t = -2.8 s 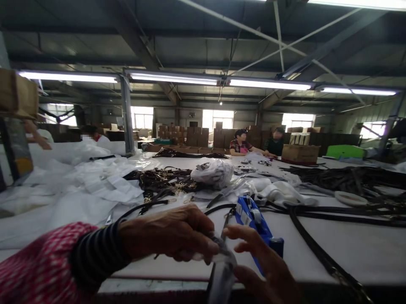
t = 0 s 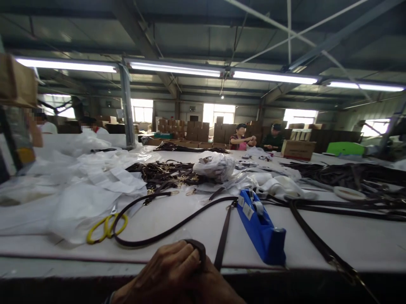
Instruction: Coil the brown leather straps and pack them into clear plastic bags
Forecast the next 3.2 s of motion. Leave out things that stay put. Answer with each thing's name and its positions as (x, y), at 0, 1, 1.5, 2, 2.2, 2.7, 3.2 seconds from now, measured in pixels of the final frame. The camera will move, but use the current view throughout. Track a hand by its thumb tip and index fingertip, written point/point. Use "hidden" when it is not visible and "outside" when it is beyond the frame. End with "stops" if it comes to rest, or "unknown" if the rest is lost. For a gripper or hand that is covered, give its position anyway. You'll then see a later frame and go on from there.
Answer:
brown leather strap in clear plastic sleeve: (197, 252) (171, 273) (169, 250) (189, 276) (182, 278) (173, 220) (174, 251)
left hand: (201, 269)/(200, 278) (172, 260)/outside (173, 228)/(181, 231) (182, 282)/(179, 290) (179, 281)/outside (173, 205)/(181, 209) (174, 257)/(173, 259)

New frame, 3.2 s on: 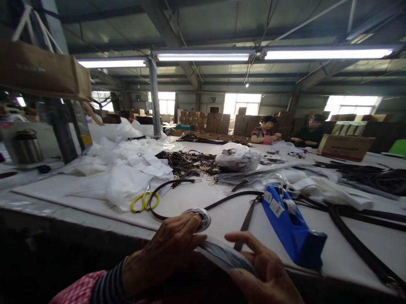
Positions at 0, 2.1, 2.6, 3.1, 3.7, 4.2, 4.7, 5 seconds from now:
brown leather strap in clear plastic sleeve: (204, 230) (203, 259) (200, 229) (214, 206) (222, 221) (227, 225) (228, 219) (222, 218)
left hand: (204, 236)/(202, 236) (203, 264)/(188, 275) unknown
right hand: (233, 261)/(227, 236) (218, 255)/(216, 264) (217, 245)/(208, 236) (215, 234)/(203, 247) (228, 238)/(226, 241) (232, 238)/(228, 231) (225, 236)/(223, 230) (227, 239)/(225, 231)

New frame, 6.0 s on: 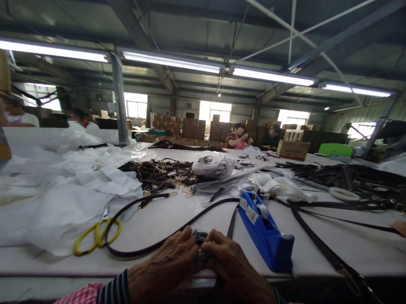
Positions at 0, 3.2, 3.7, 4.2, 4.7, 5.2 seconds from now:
brown leather strap in clear plastic sleeve: (200, 245) hidden hidden (125, 214) (140, 214) (150, 211)
bunch of white paper strips: hidden (198, 157) (204, 145) (157, 223) (161, 221) (161, 221)
single white paper strip: hidden hidden hidden hidden (169, 213) (176, 208)
right hand: (210, 260)/(202, 260) (201, 160)/(203, 157) (202, 139)/(204, 140) (178, 218)/(165, 221) (173, 211)/(172, 215) (180, 201)/(177, 208)

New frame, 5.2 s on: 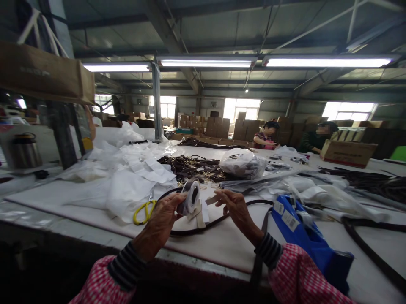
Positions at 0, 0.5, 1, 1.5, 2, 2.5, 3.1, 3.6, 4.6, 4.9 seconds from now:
brown leather strap in clear plastic sleeve: (191, 198) (213, 212) (235, 226) (249, 236) (245, 231) (245, 231) (252, 233) (234, 215) (251, 227) (251, 227)
single white paper strip: (211, 200) (230, 234) (245, 241) (252, 244) hidden hidden (254, 249) (274, 271) (250, 235) (261, 253)
left hand: (188, 195)/(189, 199) (211, 210)/(212, 212) (235, 221)/(230, 228) (248, 256)/(248, 254) (244, 255)/(256, 249) (249, 254)/(254, 256) (247, 247)/(247, 246) (231, 214)/(230, 223) (250, 229)/(244, 235) (248, 233)/(242, 238)
right hand: (216, 195)/(212, 200) (253, 265)/(237, 261) (264, 265)/(249, 265) (257, 255)/(250, 258) (254, 249)/(246, 238) (251, 247)/(251, 246) (261, 250)/(265, 256) (272, 248)/(270, 249) (255, 238)/(256, 242) (268, 262)/(258, 250)

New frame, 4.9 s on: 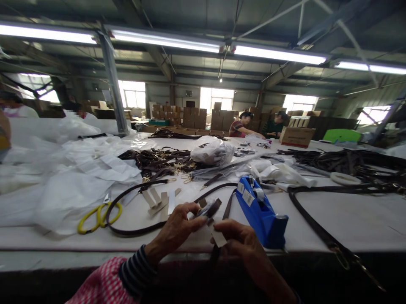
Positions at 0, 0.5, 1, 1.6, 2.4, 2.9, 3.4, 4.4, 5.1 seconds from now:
brown leather strap in clear plastic sleeve: (209, 212) (207, 217) (206, 217) (203, 215) (202, 215) (200, 215) (202, 214) (206, 216) (207, 216)
single white paper strip: (217, 235) hidden hidden hidden hidden (205, 225) (205, 223) (205, 225) (204, 221)
left hand: (206, 218)/(201, 224) (207, 234)/(206, 234) (205, 221)/(203, 226) (205, 228)/(204, 233) (206, 226)/(209, 227) (202, 218)/(204, 228) (206, 224)/(207, 228) (204, 226)/(200, 234) (205, 223)/(202, 226)
right hand: (221, 242)/(215, 232) (211, 225)/(209, 235) (210, 225)/(208, 234) (208, 225)/(205, 225) (208, 220)/(206, 226) (209, 218)/(209, 226) (210, 218)/(208, 224) (217, 236)/(206, 230) (210, 244)/(205, 224)

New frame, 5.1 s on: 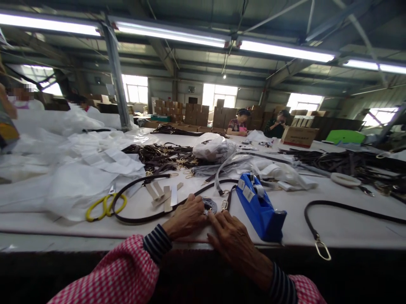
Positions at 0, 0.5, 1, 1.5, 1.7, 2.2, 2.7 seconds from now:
brown leather strap in clear plastic sleeve: (209, 208) (210, 197) (198, 201) (201, 196) (208, 198) (203, 207) (200, 207)
single white paper strip: (206, 213) (203, 201) (195, 200) (197, 198) (205, 204) (203, 213) (201, 215)
piece of clear tape: hidden hidden hidden (282, 225) (277, 244) (207, 215) (203, 215)
left hand: (207, 215)/(203, 217) (206, 203)/(203, 208) (195, 198)/(196, 209) (201, 200)/(200, 211) (210, 205)/(208, 216) (206, 215)/(206, 221) (201, 218)/(203, 223)
right hand: (211, 234)/(207, 215) (290, 205)/(284, 209) (272, 204)/(276, 212) (285, 228)/(289, 240) (274, 241)/(278, 257) (209, 216)/(213, 229) (202, 214)/(210, 227)

